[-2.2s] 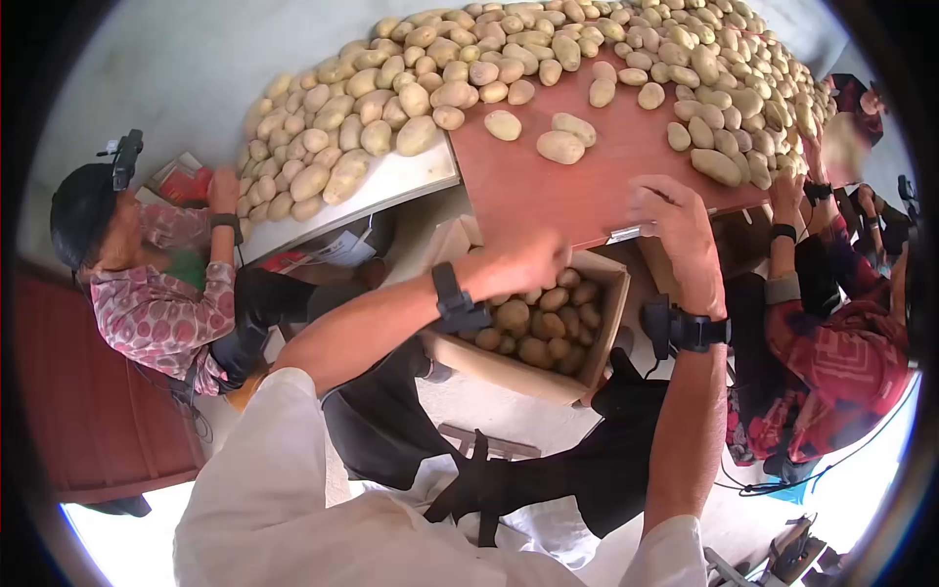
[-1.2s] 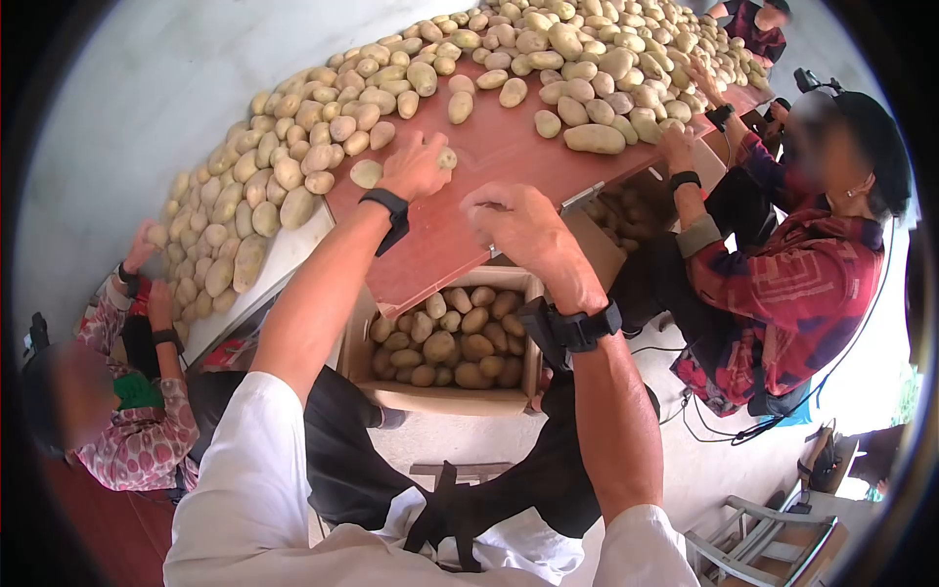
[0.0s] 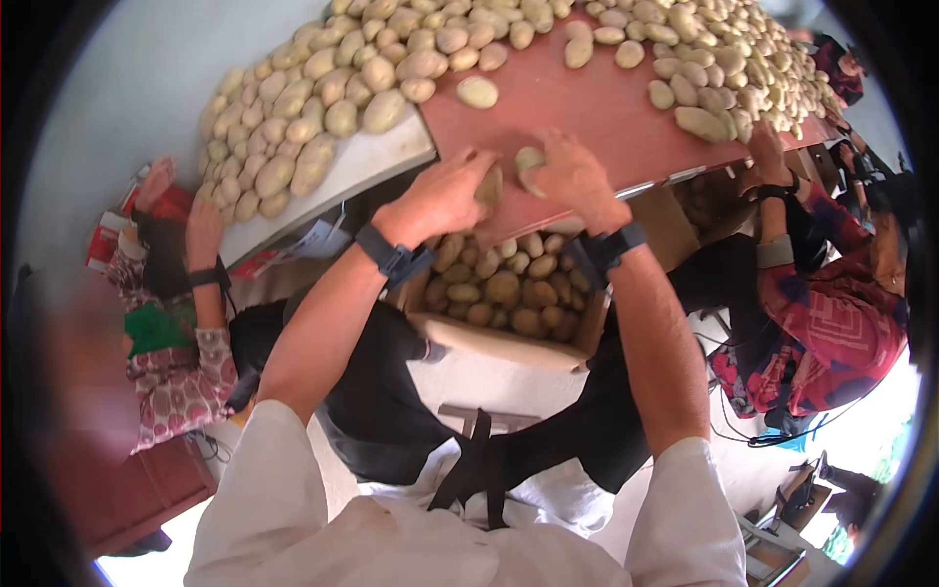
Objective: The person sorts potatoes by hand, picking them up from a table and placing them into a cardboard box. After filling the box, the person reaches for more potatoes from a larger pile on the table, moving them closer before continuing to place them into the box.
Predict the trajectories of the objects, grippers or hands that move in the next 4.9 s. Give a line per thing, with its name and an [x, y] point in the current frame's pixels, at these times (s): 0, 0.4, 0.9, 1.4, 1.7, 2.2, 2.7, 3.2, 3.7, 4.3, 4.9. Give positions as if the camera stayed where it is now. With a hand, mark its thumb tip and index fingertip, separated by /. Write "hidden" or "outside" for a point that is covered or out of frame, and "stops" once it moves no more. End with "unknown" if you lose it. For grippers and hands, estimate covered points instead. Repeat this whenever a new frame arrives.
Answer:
pale oval potato: [490, 188] [469, 188] [438, 232] hidden hidden hidden hidden hidden hidden hidden hidden
pale oblong potato: [530, 166] [523, 172] [522, 186] [518, 201] [520, 226] [541, 295] hidden hidden hidden hidden hidden
left hand: [478, 206]/[493, 157] [474, 209]/[474, 159] [440, 243]/[433, 203] [420, 196]/[413, 169] [438, 191]/[432, 166] [458, 185]/[453, 174] [479, 195]/[474, 182] [492, 194]/[484, 178] [507, 188]/[503, 173] [494, 160]/[496, 142] [494, 168]/[498, 145]
right hand: [531, 164]/[539, 131] [523, 190]/[524, 151] [527, 195]/[521, 160] [525, 203]/[519, 173] [529, 226]/[528, 195] [548, 294]/[545, 253] [587, 286]/[594, 273] [587, 236]/[592, 221] [611, 106]/[621, 94] [541, 9]/outside [591, 4]/outside

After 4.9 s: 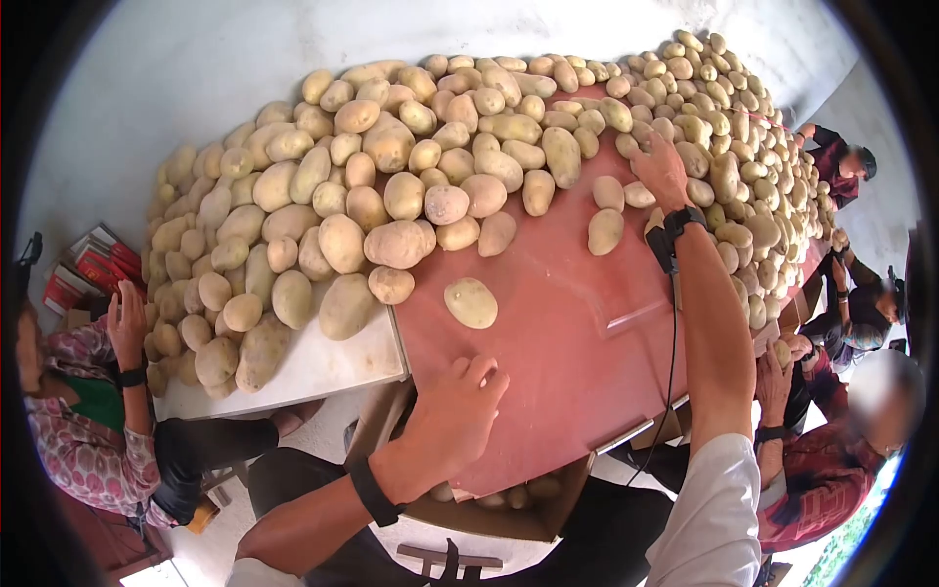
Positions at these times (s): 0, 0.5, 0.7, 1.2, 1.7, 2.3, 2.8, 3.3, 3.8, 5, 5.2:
large pear-shaped potato: [562, 156] [562, 156] [562, 156] [567, 190] [569, 259] [548, 289] stops
thick oblong potato: hidden hidden hidden hidden hidden [581, 213] [581, 213] [581, 213] [569, 217] [600, 327] [600, 327]
right hand: [634, 149]/[645, 134] [579, 96]/[591, 85] [556, 101]/[570, 100] [550, 120]/[556, 115] [556, 206]/[552, 197] [626, 110]/[634, 100] [614, 122]/[625, 119] [599, 129]/[601, 121] [581, 178]/[592, 155] [678, 348]/[692, 325] [668, 358]/[689, 328]

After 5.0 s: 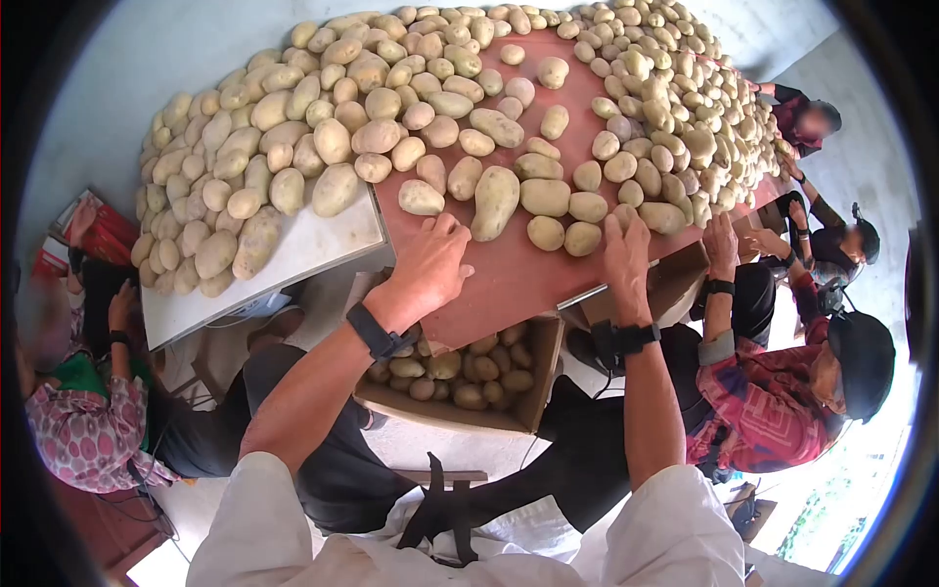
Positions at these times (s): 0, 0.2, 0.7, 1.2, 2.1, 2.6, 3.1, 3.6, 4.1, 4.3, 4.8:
large pear-shaped potato: [494, 203] [494, 203] [494, 203] [494, 203] [494, 203] [494, 203] [494, 203] [481, 180] [464, 221] [466, 269] [477, 367]
round tan potato: [582, 238] [582, 238] [581, 242] [559, 268] [509, 344] [516, 366] hidden hidden hidden hidden hidden
left hand: [467, 269]/[464, 236] [463, 270]/[463, 239] [459, 271]/[460, 243] [459, 283]/[459, 255] [492, 368]/[503, 330] [513, 386]/[529, 345] [496, 347]/[497, 322] [507, 245]/[474, 221] [481, 271]/[447, 256] [474, 319]/[448, 296] [477, 394]/[469, 366]
right hand: [616, 213]/[629, 202] [609, 223]/[626, 204] [571, 247]/[599, 236] [552, 284]/[568, 262] [509, 363]/[499, 340] [520, 387]/[511, 355] [576, 335]/[577, 310] [578, 313]/[575, 303] [584, 302]/[579, 291] [574, 299]/[568, 284] [569, 311]/[565, 306]

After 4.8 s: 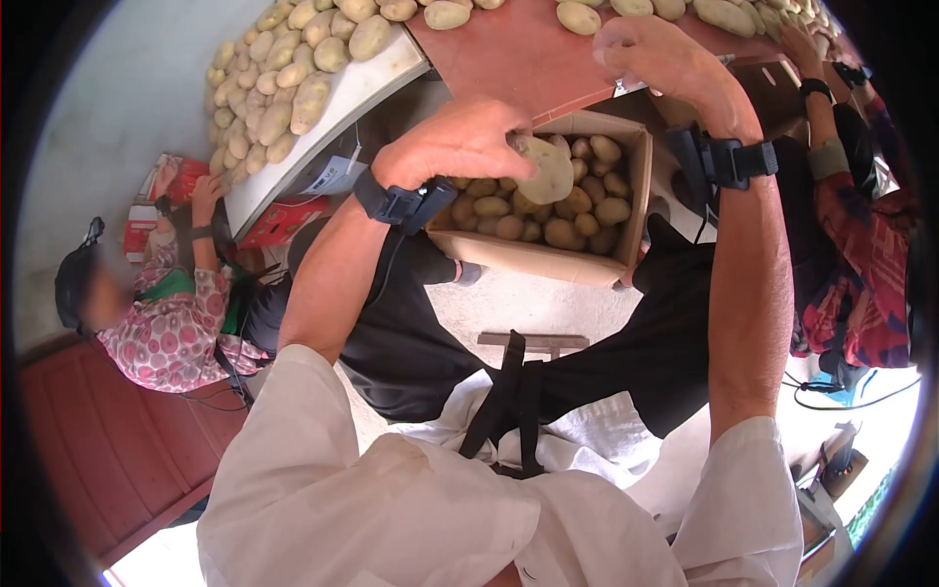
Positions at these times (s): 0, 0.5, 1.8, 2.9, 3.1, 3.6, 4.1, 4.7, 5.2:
large pear-shaped potato: [543, 169] [545, 191] [455, 213] stops
yellow oval potato: [578, 18] [578, 18] [578, 18] [578, 18] [578, 18] [578, 18] [578, 18] [514, 59] [547, 100]
pale oval potato: [631, 6] [631, 6] [631, 6] [595, 42] [581, 62] [575, 131] hidden hidden hidden
left hand: [523, 169]/[515, 145] [527, 193]/[527, 171] [439, 134]/[432, 134] [481, 96]/[467, 95] [488, 96]/[475, 95] [501, 105]/[493, 96] [494, 101]/[484, 91] [497, 73]/[485, 45] [550, 117]/[541, 100]
right hand: [605, 54]/[607, 61] [607, 48]/[615, 54] outside [580, 43]/[603, 30] [563, 68]/[585, 49] [567, 109]/[572, 91] [583, 37]/[591, 28] [519, 41]/[528, 50] [562, 34]/[573, 46]

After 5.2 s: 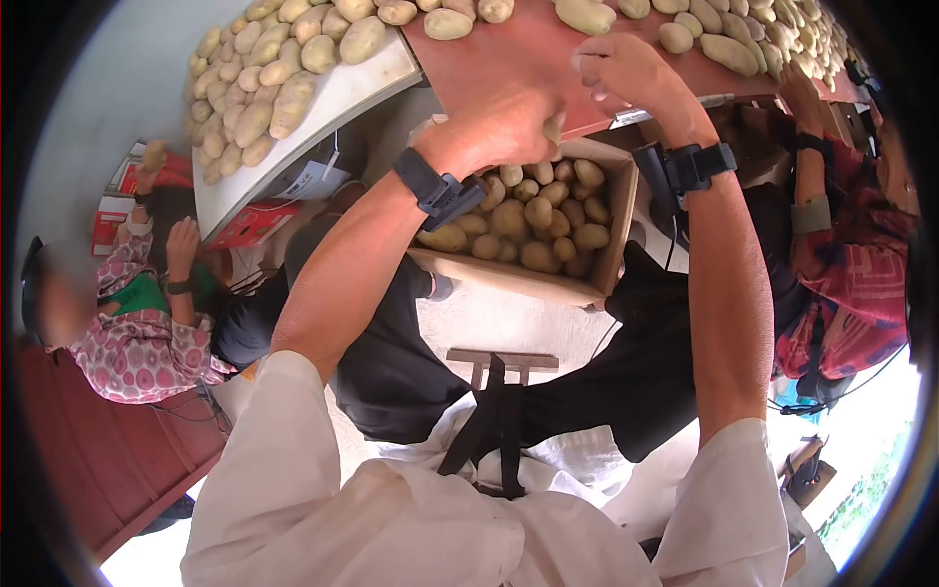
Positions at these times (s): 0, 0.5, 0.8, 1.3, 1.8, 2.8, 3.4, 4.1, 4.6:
yellow oval potato: [553, 129] [562, 219] [545, 218] hidden hidden hidden hidden hidden hidden
thick oblong potato: [584, 15] [584, 15] [584, 15] [584, 15] [583, 13] [582, 46] [581, 62] [555, 83] [559, 84]
left hand: [556, 149]/[547, 129] [560, 228]/[562, 209] [542, 208]/[547, 191] [553, 198]/[553, 179] [554, 191]/[550, 173] [499, 177]/[485, 175] [480, 166]/[473, 163] [486, 159]/[475, 156] [477, 148]/[464, 144]
right hand: [577, 60]/[584, 73] [613, 86]/[602, 66] [612, 88]/[603, 70] [627, 41]/[628, 35] [587, 7]/outside [548, 14]/outside [546, 24]/outside [522, 54]/[522, 13] [542, 65]/[551, 23]

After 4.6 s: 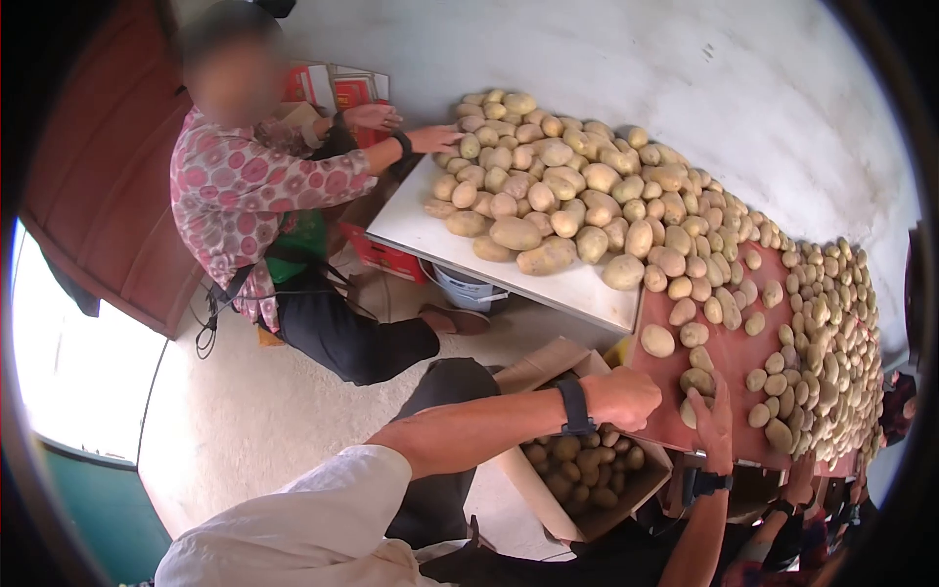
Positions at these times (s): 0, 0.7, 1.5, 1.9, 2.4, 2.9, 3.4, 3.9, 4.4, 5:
thick oblong potato: [690, 412] [696, 424] [708, 411] [691, 358] [557, 412] hidden hidden hidden hidden hidden
slender greenish potato: [697, 382] [697, 382] [697, 382] [697, 382] [697, 382] [697, 382] [691, 371] [701, 354] [702, 358] hidden
pale spotted potato: [657, 340] [657, 340] [657, 340] [657, 340] [657, 340] [657, 340] [657, 340] [657, 340] [657, 340] [659, 320]
left hand: [636, 422]/[630, 413] [636, 411]/[636, 405] [699, 432]/[720, 381] [694, 377]/[697, 333] [568, 384]/[567, 393] [573, 416]/[565, 405] [601, 401]/[593, 391] [666, 387]/[662, 393] [675, 387]/[670, 394] [671, 359]/[679, 339]
right hand: [692, 395]/[714, 370] [693, 416]/[716, 372] [712, 412]/[715, 386] [740, 411]/[732, 383] [748, 420]/[736, 396] [706, 384]/[718, 376] [690, 371]/[720, 353] [687, 368]/[715, 347] [694, 391]/[706, 376] [654, 446]/[664, 418]

